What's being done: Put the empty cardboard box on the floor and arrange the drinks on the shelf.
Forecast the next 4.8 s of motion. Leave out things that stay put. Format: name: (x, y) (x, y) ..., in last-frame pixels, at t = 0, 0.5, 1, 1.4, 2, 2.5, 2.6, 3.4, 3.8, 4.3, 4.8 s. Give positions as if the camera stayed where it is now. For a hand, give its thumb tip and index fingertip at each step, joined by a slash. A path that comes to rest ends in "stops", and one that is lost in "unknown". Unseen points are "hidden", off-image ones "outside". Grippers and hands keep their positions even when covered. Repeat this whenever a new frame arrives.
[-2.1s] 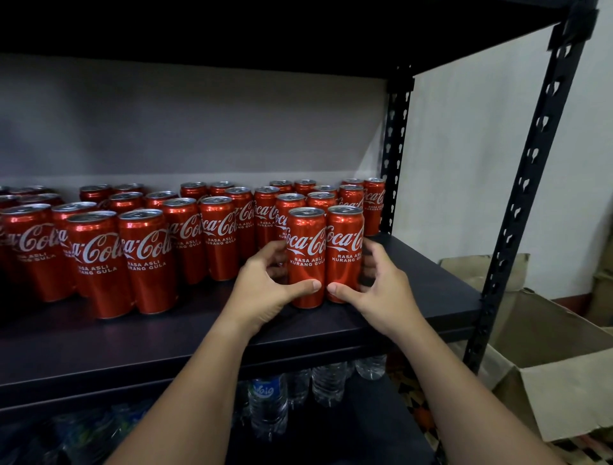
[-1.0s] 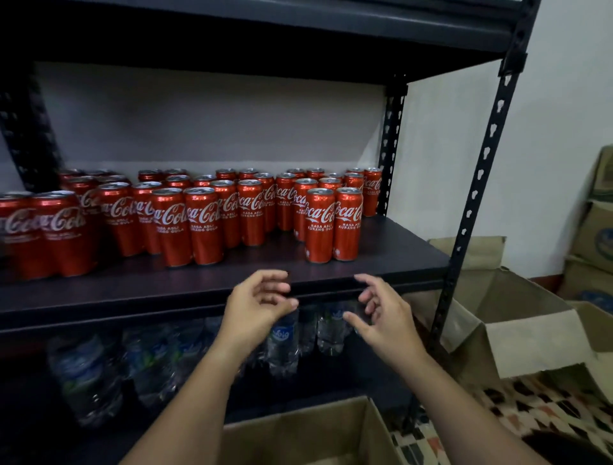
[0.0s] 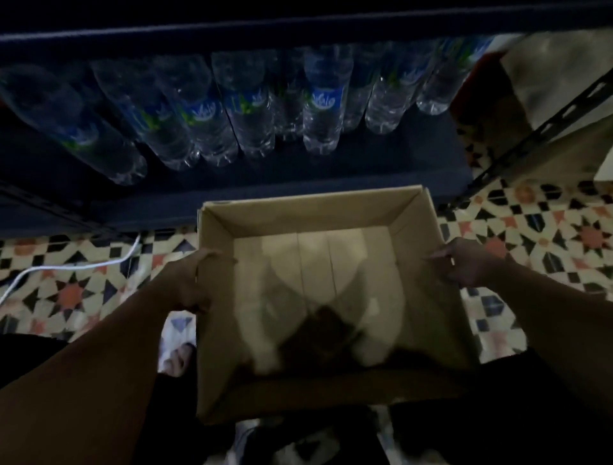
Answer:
empty brown cardboard box: (326, 302) (427, 318) outside outside outside outside outside outside outside outside hidden
left hand: (204, 309)/(216, 259) (217, 270)/(229, 221) (597, 238)/(584, 162) outside outside outside outside outside/(605, 210) outside unknown
right hand: (460, 269)/(450, 265) outside unknown

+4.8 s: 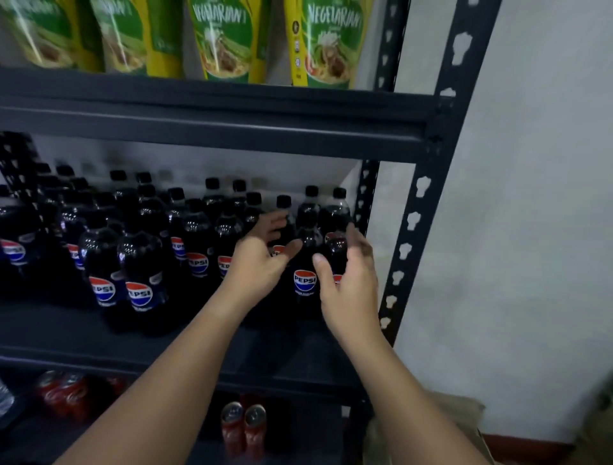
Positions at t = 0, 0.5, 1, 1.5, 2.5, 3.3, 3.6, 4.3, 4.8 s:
Pepsi bottle: (306, 271) (305, 273) (298, 287) (292, 308) stops
Pepsi bottle: (335, 268) (339, 272) (336, 290) (335, 314) stops
Pepsi bottle: (253, 219) (253, 219) (253, 219) (253, 219) (253, 219) (253, 219) (253, 219) (252, 238) (266, 244)
Pepsi bottle: (282, 235) (282, 235) (282, 235) (282, 235) (282, 235) (282, 235) (282, 235) (280, 242) (297, 248)
left hand: (298, 244)/(286, 213) (311, 249)/(300, 224) (306, 263)/(294, 231) (299, 286)/(292, 252) (298, 295)/(290, 257) (292, 286)/(286, 249) (250, 221)/(251, 205) (259, 204)/(253, 203) (270, 215)/(268, 210)
right hand: (319, 252)/(349, 223) (342, 240)/(356, 227) (339, 256)/(352, 237) (334, 276)/(351, 255) (328, 283)/(341, 259) (316, 270)/(356, 243) (300, 217)/(316, 204) (276, 205)/(292, 203) (301, 210)/(306, 207)

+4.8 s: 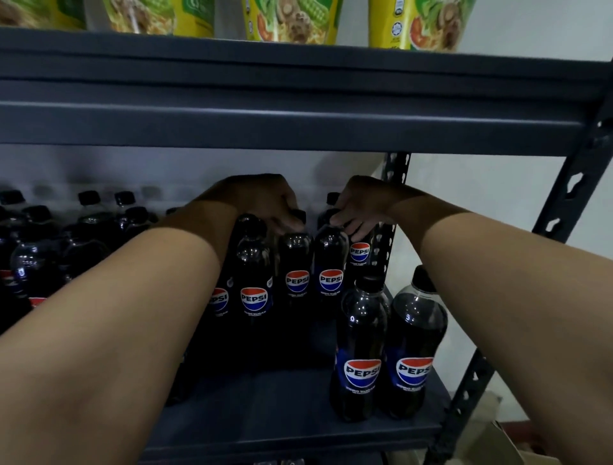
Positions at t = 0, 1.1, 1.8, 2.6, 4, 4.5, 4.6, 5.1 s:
Pepsi bottle: (297, 267) (342, 274) (344, 272) (348, 272) (298, 268) stops
Pepsi bottle: (330, 267) (380, 273) (384, 272) (385, 272) (370, 253) stops
Pepsi bottle: (219, 290) hidden hidden hidden (171, 295) (170, 282) (173, 278) (168, 273)
Pepsi bottle: (254, 284) hidden hidden hidden (198, 298) (192, 286) (194, 282) (183, 275)
left hand: (301, 232)/(294, 226) (350, 239)/(343, 227) (356, 239)/(349, 225) (354, 238)/(349, 225) (210, 251)/(216, 228) (217, 241)/(221, 226) (219, 239)/(224, 226) (222, 234)/(226, 220)
right hand: (335, 222)/(336, 218) (372, 232)/(385, 234) (377, 233)/(386, 229) (376, 233)/(386, 228) (242, 243)/(259, 233) (248, 238)/(262, 226) (250, 235)/(263, 224) (251, 230)/(263, 217)

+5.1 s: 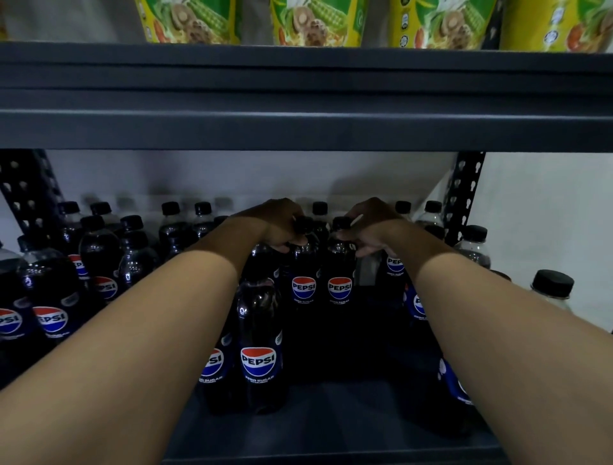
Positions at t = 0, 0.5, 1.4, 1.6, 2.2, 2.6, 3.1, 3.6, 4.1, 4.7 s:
Pepsi bottle: (304, 275) (299, 262) stops
Pepsi bottle: (340, 275) (334, 260) stops
Pepsi bottle: (215, 347) (215, 347) (234, 354) (258, 358) (281, 364) stops
Pepsi bottle: (260, 340) (260, 340) (286, 354) (311, 359) (337, 366) stops
Pepsi bottle: (262, 257) (262, 257) (262, 257) (262, 257) (262, 257) (262, 257) (262, 257) (262, 257) (262, 257) (253, 271)
left hand: (306, 241)/(306, 228) (275, 237)/(272, 234) (258, 304)/(260, 287) (280, 304)/(285, 291) (310, 315)/(308, 297) (310, 313)/(310, 296) (296, 336)/(301, 295) (298, 339)/(302, 293) (213, 220)/(222, 211) (224, 234)/(224, 230)
right hand: (335, 237)/(342, 225) (307, 232)/(323, 211) (269, 299)/(275, 281) (297, 303)/(299, 281) (324, 314)/(322, 288) (326, 315)/(325, 288) (336, 332)/(332, 299) (331, 331)/(328, 289) (277, 225)/(281, 213) (265, 236)/(265, 223)

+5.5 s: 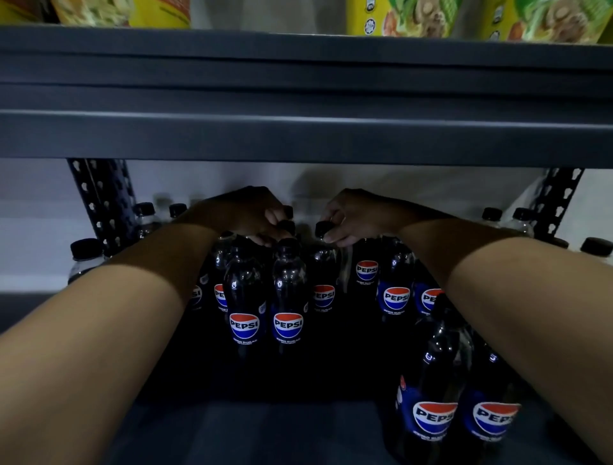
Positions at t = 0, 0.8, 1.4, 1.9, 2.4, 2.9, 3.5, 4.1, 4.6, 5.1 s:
Pepsi bottle: (395, 286) (395, 286) (399, 278) (400, 287) (396, 288) (397, 288) (398, 289) (398, 288) (380, 301) (380, 301)
Pepsi bottle: (431, 288) (431, 288) (444, 284) (440, 293) (437, 291) (438, 290) (442, 292) (440, 291) (428, 274) (428, 274)
left hand: (284, 237)/(284, 229) (414, 233)/(393, 222) (411, 246)/(401, 236) (406, 249)/(400, 249) (402, 249)/(394, 248) (406, 269)/(394, 251) (397, 281)/(396, 250) (395, 281)/(395, 252) (355, 233)/(357, 207) (252, 258)/(256, 237)
right hand: (327, 242)/(324, 226) (426, 235)/(428, 217) (432, 246)/(434, 247) (427, 251)/(430, 252) (424, 254)/(424, 244) (429, 268)/(431, 256) (437, 283)/(444, 267) (437, 283)/(443, 270) (385, 231)/(384, 197) (277, 258)/(289, 250)

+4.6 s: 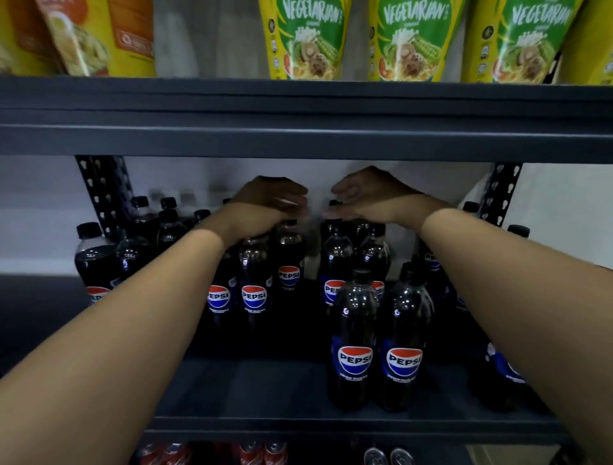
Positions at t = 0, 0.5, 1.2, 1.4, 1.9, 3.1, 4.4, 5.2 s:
Pepsi bottle: (219, 285) (193, 281) (183, 297) (177, 311) (166, 331) (187, 335) stops
Pepsi bottle: (254, 282) (255, 283) (255, 299) (248, 311) (234, 329) stops
Pepsi bottle: (171, 235) (171, 235) (171, 235) (171, 235) (171, 235) (171, 235) (140, 224) (131, 233)
Pepsi bottle: (202, 221) (202, 221) (202, 221) (202, 221) (202, 221) (202, 221) (177, 257) (171, 255)
left hand: (302, 217)/(306, 197) (220, 239)/(226, 222) (205, 258)/(209, 239) (196, 267)/(195, 250) (169, 281)/(180, 256) (138, 218)/(148, 205) (137, 224)/(143, 213) (144, 198)/(152, 194)
right hand: (322, 216)/(331, 190) (239, 238)/(254, 233) (241, 253)/(249, 244) (234, 260)/(243, 250) (215, 278)/(235, 253) (195, 223)/(207, 227) (173, 219)/(182, 217) (188, 212)/(197, 201)

